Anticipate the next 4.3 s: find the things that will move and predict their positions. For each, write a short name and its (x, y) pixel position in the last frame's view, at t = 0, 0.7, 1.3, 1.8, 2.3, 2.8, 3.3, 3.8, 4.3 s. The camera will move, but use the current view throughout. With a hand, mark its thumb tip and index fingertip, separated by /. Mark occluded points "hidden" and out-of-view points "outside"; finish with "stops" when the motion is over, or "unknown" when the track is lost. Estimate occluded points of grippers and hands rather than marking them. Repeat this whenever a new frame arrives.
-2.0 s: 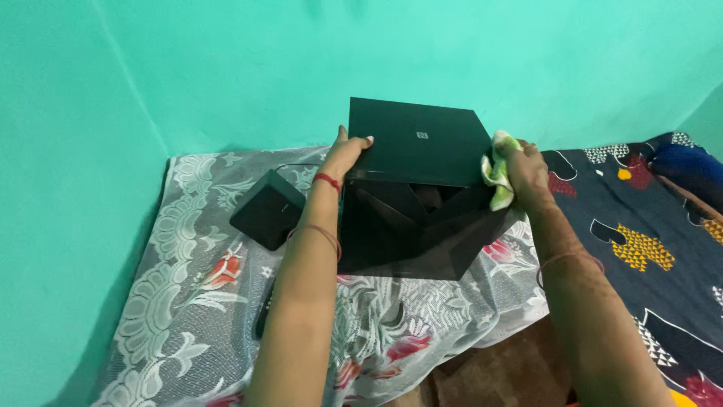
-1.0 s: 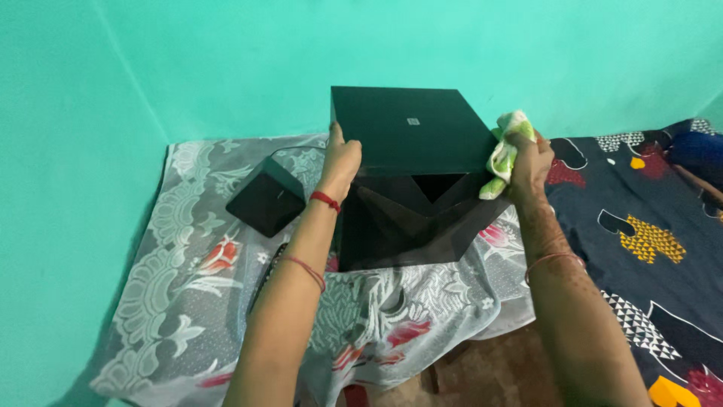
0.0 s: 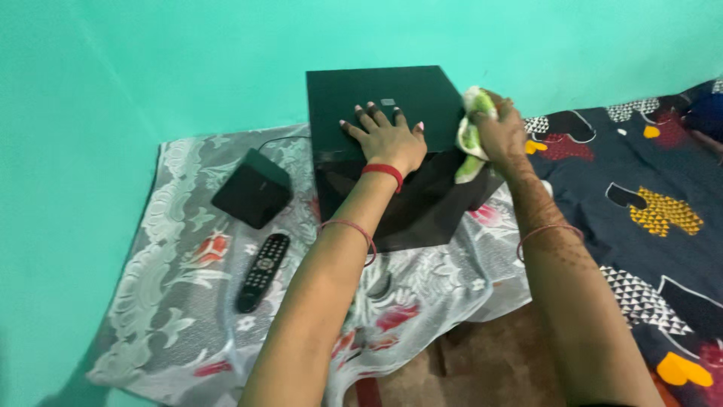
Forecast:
green and white checked cloth: (472, 132) (537, 144) (513, 156) (520, 157) (517, 184) (523, 215) (546, 207) (532, 202) (501, 206)
small black speaker: hidden (465, 176) (465, 176) (470, 165) (480, 161) (480, 161) (480, 161) (492, 157) (470, 160)
left hand: (418, 127)/(395, 113) (446, 118)/(418, 104) (497, 148)/(482, 123) (473, 156)/(446, 147) (505, 161)/(492, 163) (519, 179)/(512, 173) (531, 189)/(528, 182) (490, 160)/(478, 147) (486, 158)/(443, 146)
right hand: (475, 115)/(479, 95) (542, 136)/(541, 105) (526, 136)/(516, 137) (528, 140)/(516, 131) (526, 154)/(522, 149) (514, 193)/(510, 190) (537, 167)/(523, 167) (523, 153)/(520, 161) (480, 178)/(477, 163)

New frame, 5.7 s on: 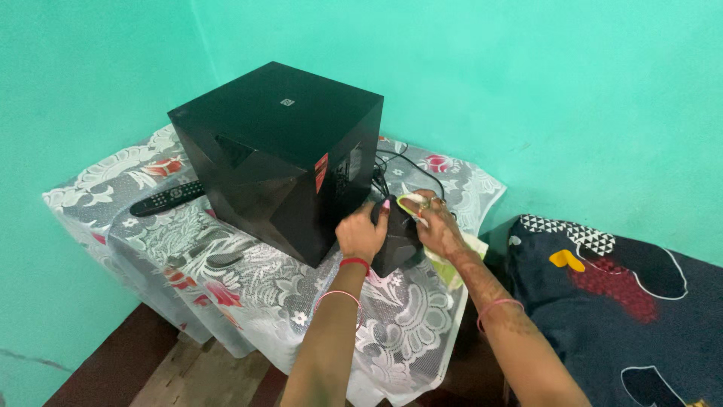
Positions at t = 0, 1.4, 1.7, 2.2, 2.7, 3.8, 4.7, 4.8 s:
green and white checked cloth: (450, 254) (467, 262) (471, 271) (445, 296) (445, 292) (440, 300) (450, 289) (449, 288)
left hand: (388, 207)/(373, 207) (394, 206)/(379, 207) (394, 205)/(378, 205) (391, 205)/(375, 202) (394, 203)/(376, 205) (393, 202)/(376, 204) (378, 230)/(368, 242) (378, 231)/(367, 242)
right hand: (422, 224)/(404, 201) (432, 238)/(409, 230) (444, 247)/(419, 235) (435, 266)/(435, 239) (419, 259)/(421, 236) (406, 278)/(395, 255) (441, 250)/(432, 227) (441, 247)/(430, 225)

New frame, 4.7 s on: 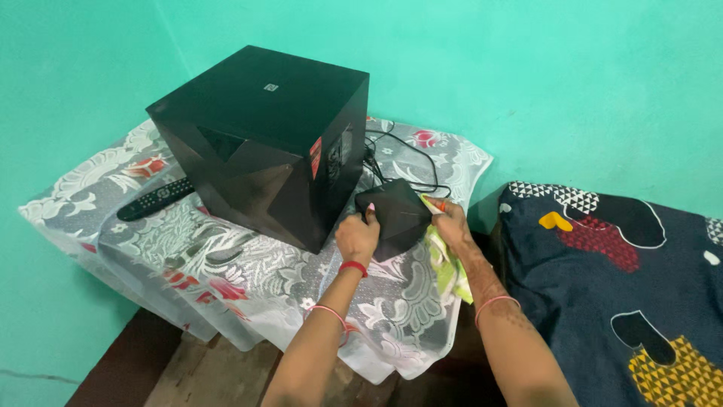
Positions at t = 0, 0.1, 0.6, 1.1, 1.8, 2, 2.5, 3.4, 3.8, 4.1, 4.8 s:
green and white checked cloth: (447, 258) (447, 257) (448, 270) (454, 268) (444, 272) (444, 277) (432, 251) (447, 251) (442, 238) (438, 230) (423, 239)
left hand: (372, 208)/(363, 221) (372, 209)/(362, 221) (381, 189)/(353, 181) (391, 195)/(371, 189) (390, 196)/(371, 190) (392, 197)/(372, 190) (385, 197)/(352, 185) (380, 198)/(374, 192) (370, 203)/(370, 197) (361, 204)/(369, 194) (368, 196)/(353, 191)
right hand: (435, 221)/(425, 200) (435, 219)/(423, 198) (428, 239)/(429, 214) (421, 235)/(421, 216) (412, 241)/(400, 225) (412, 247)/(398, 231) (409, 227)/(393, 215) (405, 244)/(388, 236) (396, 223)/(387, 210) (384, 218)/(377, 209) (409, 209)/(396, 190)

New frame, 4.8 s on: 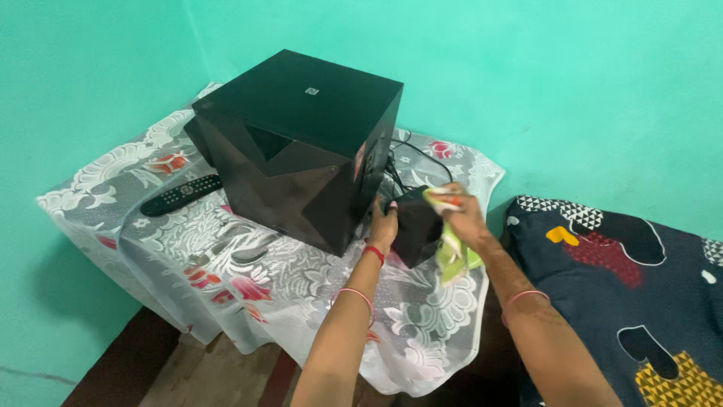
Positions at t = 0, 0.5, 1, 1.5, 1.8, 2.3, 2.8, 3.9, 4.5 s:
green and white checked cloth: (454, 243) (467, 236) (466, 233) (468, 238) (471, 239) (473, 237) (472, 240) (458, 247) (465, 256)
left hand: (396, 199)/(378, 193) (413, 197)/(385, 189) (413, 198)/(395, 191) (414, 197)/(397, 191) (413, 196)/(397, 190) (412, 194)/(397, 188) (413, 193)/(397, 187) (396, 194)/(390, 186) (389, 191)/(393, 187)
right hand: (440, 213)/(429, 194) (450, 202)/(433, 183) (435, 192)/(422, 186) (435, 201)/(421, 195) (440, 205)/(426, 200) (444, 205)/(428, 199) (453, 211)/(438, 209) (436, 225)/(422, 200) (436, 240)/(416, 221)

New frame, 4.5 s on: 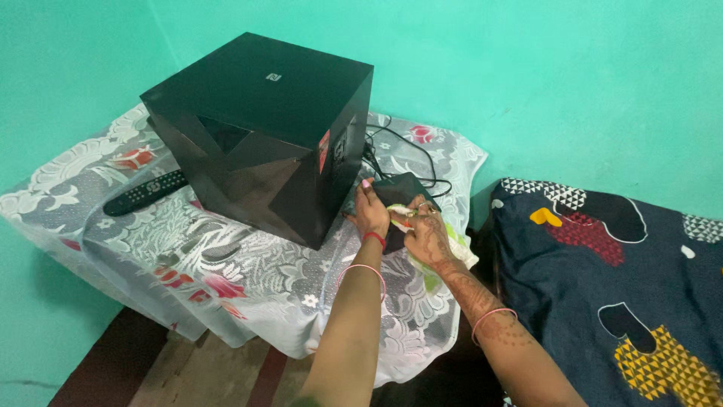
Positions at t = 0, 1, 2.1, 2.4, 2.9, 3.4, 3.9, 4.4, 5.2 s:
green and white checked cloth: (443, 246) (453, 210) (443, 231) (441, 236) (445, 240) (453, 252) (439, 250) (437, 261) (436, 231)
small black speaker: (401, 206) (398, 220) (397, 209) (403, 208) (405, 210) (400, 207) (396, 209) (385, 214) (393, 218)
left hand: (365, 183)/(370, 178) (372, 184)/(371, 183) (406, 183)/(365, 166) (408, 187)/(378, 171) (404, 186)/(377, 175) (408, 189)/(383, 169) (408, 186)/(360, 174) (398, 204)/(376, 179) (388, 170)/(378, 192)
right hand: (414, 232)/(393, 213) (402, 200)/(387, 200) (436, 203)/(424, 177) (431, 199)/(414, 178) (437, 207)/(415, 189) (436, 226)/(421, 217) (431, 214)/(421, 191) (432, 228)/(415, 209) (407, 192)/(396, 183)

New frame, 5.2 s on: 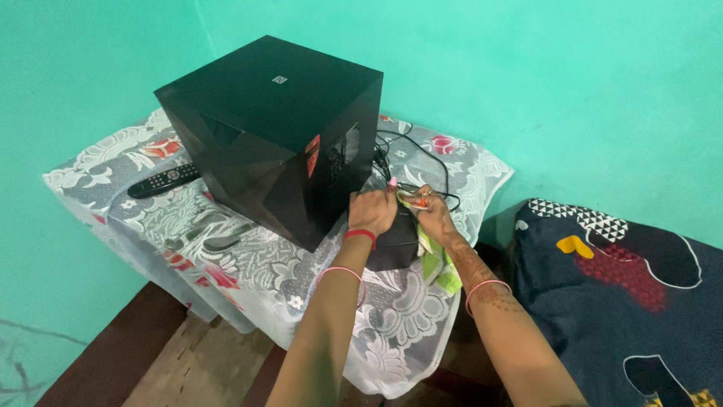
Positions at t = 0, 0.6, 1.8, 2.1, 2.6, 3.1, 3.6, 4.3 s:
green and white checked cloth: (436, 254) (440, 272) (437, 253) (432, 259) (438, 281) (427, 287) (423, 295) (425, 267)
small black speaker: (392, 235) (394, 239) (384, 226) (388, 227) (393, 233) (396, 232) (397, 232) (394, 216)
left hand: (391, 186)/(382, 206) (398, 189)/(386, 207) (367, 212)/(344, 214) (386, 204)/(356, 182) (395, 210)/(373, 200) (396, 210)/(370, 200) (404, 213)/(368, 199) (393, 205)/(353, 193)
right hand: (412, 210)/(401, 199) (425, 233)/(408, 222) (416, 205)/(417, 185) (428, 217)/(429, 204) (420, 248)/(419, 221) (408, 260)/(401, 232) (416, 272)/(429, 252) (431, 235)/(446, 203)

